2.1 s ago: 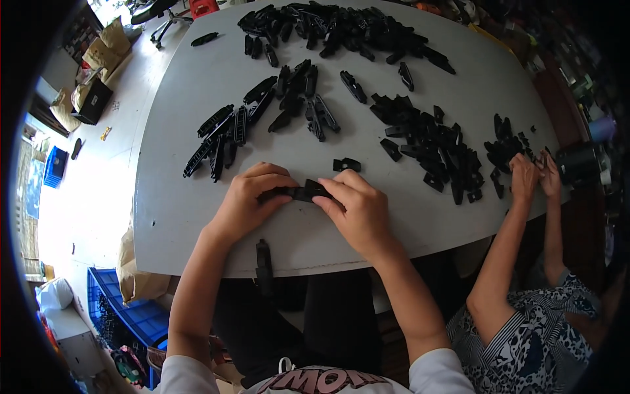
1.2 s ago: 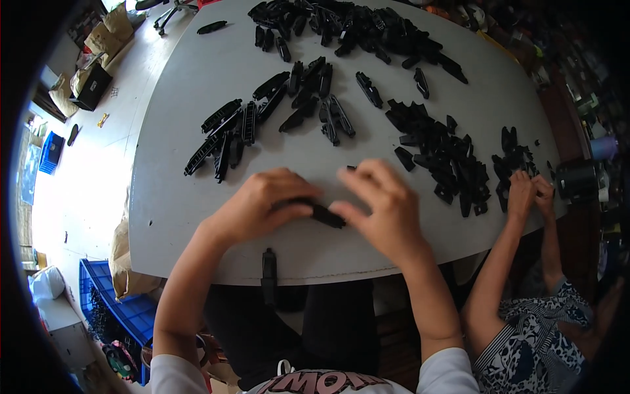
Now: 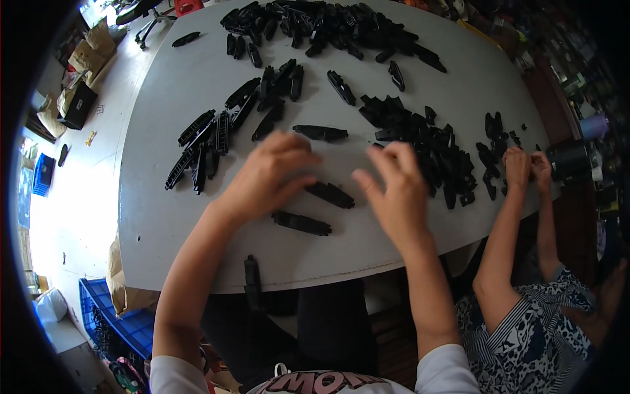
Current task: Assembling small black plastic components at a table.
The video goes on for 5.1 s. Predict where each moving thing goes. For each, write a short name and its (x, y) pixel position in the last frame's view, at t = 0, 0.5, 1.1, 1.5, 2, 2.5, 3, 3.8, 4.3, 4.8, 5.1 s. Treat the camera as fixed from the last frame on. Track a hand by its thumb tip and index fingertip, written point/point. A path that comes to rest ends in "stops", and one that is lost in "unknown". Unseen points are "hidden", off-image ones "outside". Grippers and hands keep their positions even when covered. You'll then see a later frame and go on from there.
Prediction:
long black plastic housing: (321, 133) (325, 161) (331, 172) (325, 216) stops
long black plastic housing: (267, 122) (267, 122) (267, 122) (267, 112) (306, 153) (319, 153) (302, 179) stops
long black plastic housing: (342, 88) (342, 88) (342, 88) (342, 88) (342, 88) (342, 88) (340, 87) (324, 140) (333, 151) stops
small black plastic cap: (379, 149) (351, 160) (360, 176) hidden hidden hidden hidden hidden hidden hidden hidden
left hand: (308, 170)/(314, 151) (315, 166)/(324, 151) (314, 176)/(326, 160) (276, 137)/(273, 119) (306, 161)/(307, 147) (304, 161)/(307, 147) (328, 91)/(339, 77) (306, 148)/(311, 133) (306, 129)/(310, 116) (315, 141)/(322, 121) (310, 141)/(312, 128)
right hand: (365, 173)/(372, 149) (346, 166)/(349, 148) (345, 183)/(350, 168) (373, 129)/(387, 130) (322, 155)/(319, 135) (338, 161)/(333, 143) (357, 121)/(360, 107) (344, 152)/(348, 135) (347, 126)/(346, 109) (337, 128)/(343, 113) (351, 148)/(358, 133)

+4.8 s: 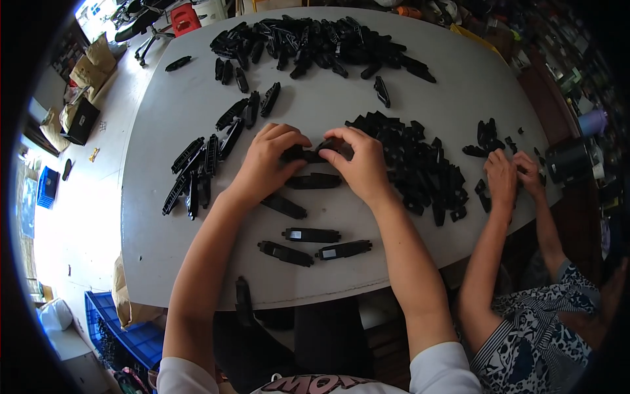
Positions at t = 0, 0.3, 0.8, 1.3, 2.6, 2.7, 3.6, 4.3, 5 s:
long black plastic housing: (286, 254) (286, 254) (286, 254) (286, 254) (286, 254) (268, 275) hidden hidden hidden
long black plastic housing: (345, 250) (345, 250) (345, 250) (345, 250) (345, 250) (307, 292) hidden hidden hidden
long black plastic housing: (303, 155) (312, 160) (310, 169) (307, 178) (294, 205) hidden hidden hidden hidden
long black plastic housing: hidden hidden hidden (280, 142) (296, 188) (281, 223) hidden hidden hidden
long black plastic housing: hidden hidden hidden hidden hidden hidden hidden (262, 255) (262, 278)
small black plastic cap: hidden hidden hidden hidden hidden hidden hidden (334, 236) (281, 273)
left hand: (302, 165)/(307, 146) (297, 165)/(298, 153) (296, 163)/(300, 144) (272, 149)/(277, 132) (287, 193)/(292, 170) (277, 230)/(280, 200) (243, 198)/(244, 165) (253, 256)/(248, 248) (259, 285)/(260, 270)
right hand: (322, 152)/(328, 136) (337, 171)/(343, 155) (326, 171)/(329, 157) (340, 137)/(340, 123) (306, 198)/(303, 169) (287, 240)/(287, 205) (369, 186)/(382, 156) (328, 245)/(328, 230) (291, 274)/(276, 255)

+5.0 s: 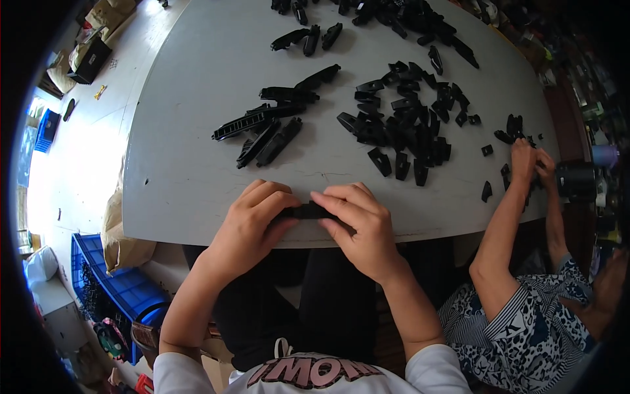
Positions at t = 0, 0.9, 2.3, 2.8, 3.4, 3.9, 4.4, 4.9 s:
long black plastic housing: (300, 211) (307, 238) stops
long black plastic housing: (280, 142) (308, 184) (309, 216) stops
long black plastic housing: (257, 145) (257, 145) (296, 180) (297, 186) (308, 202) stops
long black plastic housing: (239, 124) (239, 124) (239, 124) (239, 124) (289, 148) (303, 169) (312, 189) (312, 189)
long black plastic housing: hidden hidden (276, 110) (276, 110) (276, 110) (276, 110) (277, 113) (312, 149)
small black plastic cap: (380, 162) (376, 175) hidden hidden hidden hidden hidden hidden
small black plastic cap: hidden hidden (328, 172) (314, 187) hidden hidden hidden hidden
small black plastic cap: hidden hidden (415, 172) (415, 172) (364, 170) (342, 176) hidden hidden
left hand: (290, 222)/(297, 203) (290, 182)/(292, 164) (286, 191)/(288, 174) (289, 193)/(292, 178) (277, 158)/(291, 135) (294, 180)/(299, 159) (260, 125)/(266, 107) (292, 151)/(307, 131)
right hand: (330, 212)/(321, 187) (366, 181)/(370, 152) (323, 185)/(317, 146) (323, 198)/(320, 172) (364, 180)/(369, 160) (340, 184)/(344, 167) (362, 131)/(350, 118) (330, 161)/(333, 138)

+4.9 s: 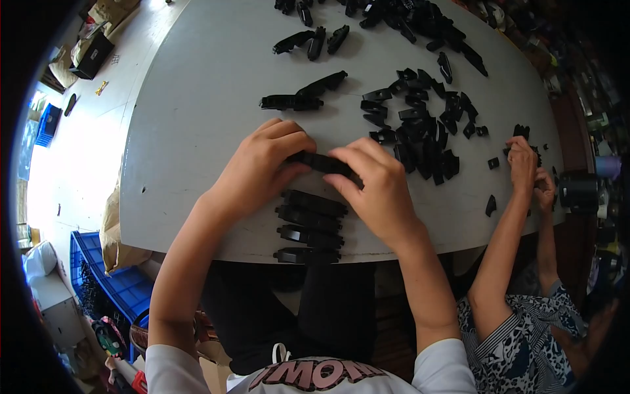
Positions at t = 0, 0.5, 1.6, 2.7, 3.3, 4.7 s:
long black plastic housing: (315, 162) (312, 170) (320, 182) (320, 182) (320, 182) hidden
long black plastic housing: (291, 102) (291, 102) (312, 146) (315, 154) (311, 150) hidden
small black plastic cap: hidden hidden (393, 162) (353, 165) (332, 154) hidden
left hand: (294, 161)/(310, 142) (298, 175)/(308, 159) (300, 154)/(307, 137) (303, 158)/(310, 140) (304, 158)/(311, 138) (294, 174)/(299, 161)
right hand: (334, 173)/(337, 149) (334, 174)/(337, 152) (399, 169)/(395, 150) (358, 171)/(358, 155) (341, 164)/(334, 141) (402, 159)/(411, 141)

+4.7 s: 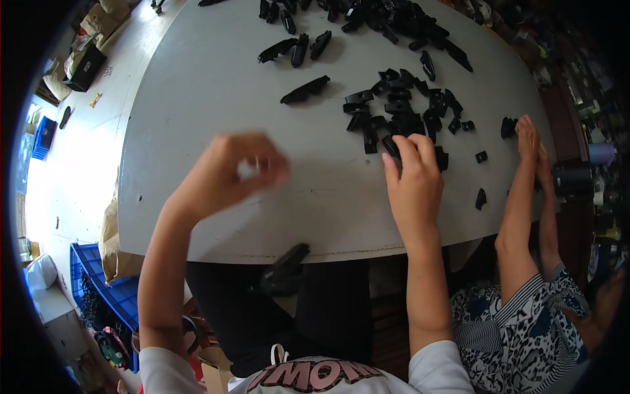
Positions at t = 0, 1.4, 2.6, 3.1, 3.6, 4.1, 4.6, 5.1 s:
long black plastic housing: (305, 90) (294, 187) (297, 203) stops
long black plastic housing: (277, 49) (277, 49) (277, 49) (281, 109) (295, 138) (304, 159) (304, 170) (304, 170)
long black plastic housing: (299, 50) (299, 50) (299, 50) (299, 50) (299, 50) (299, 50) (280, 65) (285, 129)
small black plastic cap: (392, 147) (322, 181) hidden hidden hidden hidden hidden hidden
small black plastic cap: hidden (353, 143) (326, 153) (329, 119) (325, 135) hidden hidden hidden
left hand: (278, 178)/(282, 165) (289, 194)/(301, 177) (270, 85)/(276, 67) (264, 103)/(271, 88) (283, 147)/(285, 132) (284, 159)/(291, 145) (267, 75)/(271, 67) (260, 136)/(268, 122)
right hand: (384, 157)/(392, 139) (320, 192)/(330, 175) (338, 149)/(328, 137) (328, 129)/(327, 115) (325, 146)/(326, 126) (323, 148)/(321, 131) (342, 111)/(348, 111) (296, 140)/(308, 135)

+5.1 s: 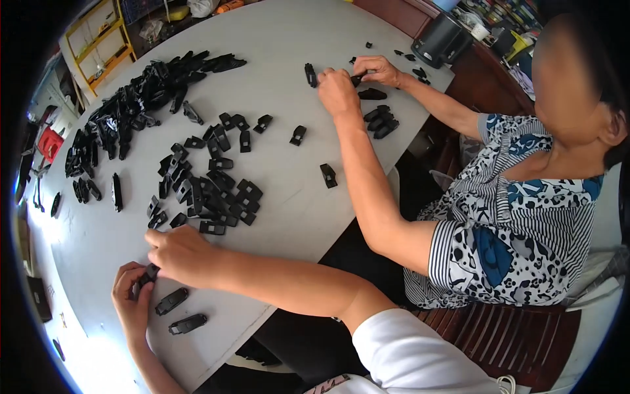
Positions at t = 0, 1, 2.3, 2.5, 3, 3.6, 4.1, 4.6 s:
long black plastic housing: (188, 324) (188, 324) (188, 324) (188, 324) (188, 324) (223, 374) hidden hidden
long black plastic housing: (145, 279) (166, 286) (166, 286) (166, 286) (166, 286) hidden hidden hidden
long black plastic housing: (117, 192) (115, 192) (153, 255) (156, 258) (158, 259) (210, 351) hidden hidden
small black plastic cap: hidden hidden (173, 236) (177, 241) (176, 249) hidden hidden hidden
left hand: (148, 285)/(142, 273) (115, 205)/(112, 197) (158, 262)/(152, 247) (160, 263)/(156, 251) (163, 268)/(157, 254) (206, 354)/(203, 343) (247, 387)/outside outside
right hand: (162, 272)/(165, 261) (142, 240)/(144, 236) (176, 245)/(168, 228) (183, 249)/(173, 232) (177, 258)/(166, 244) (167, 222)/(148, 204) (167, 224)/(153, 209) (161, 219)/(155, 211)

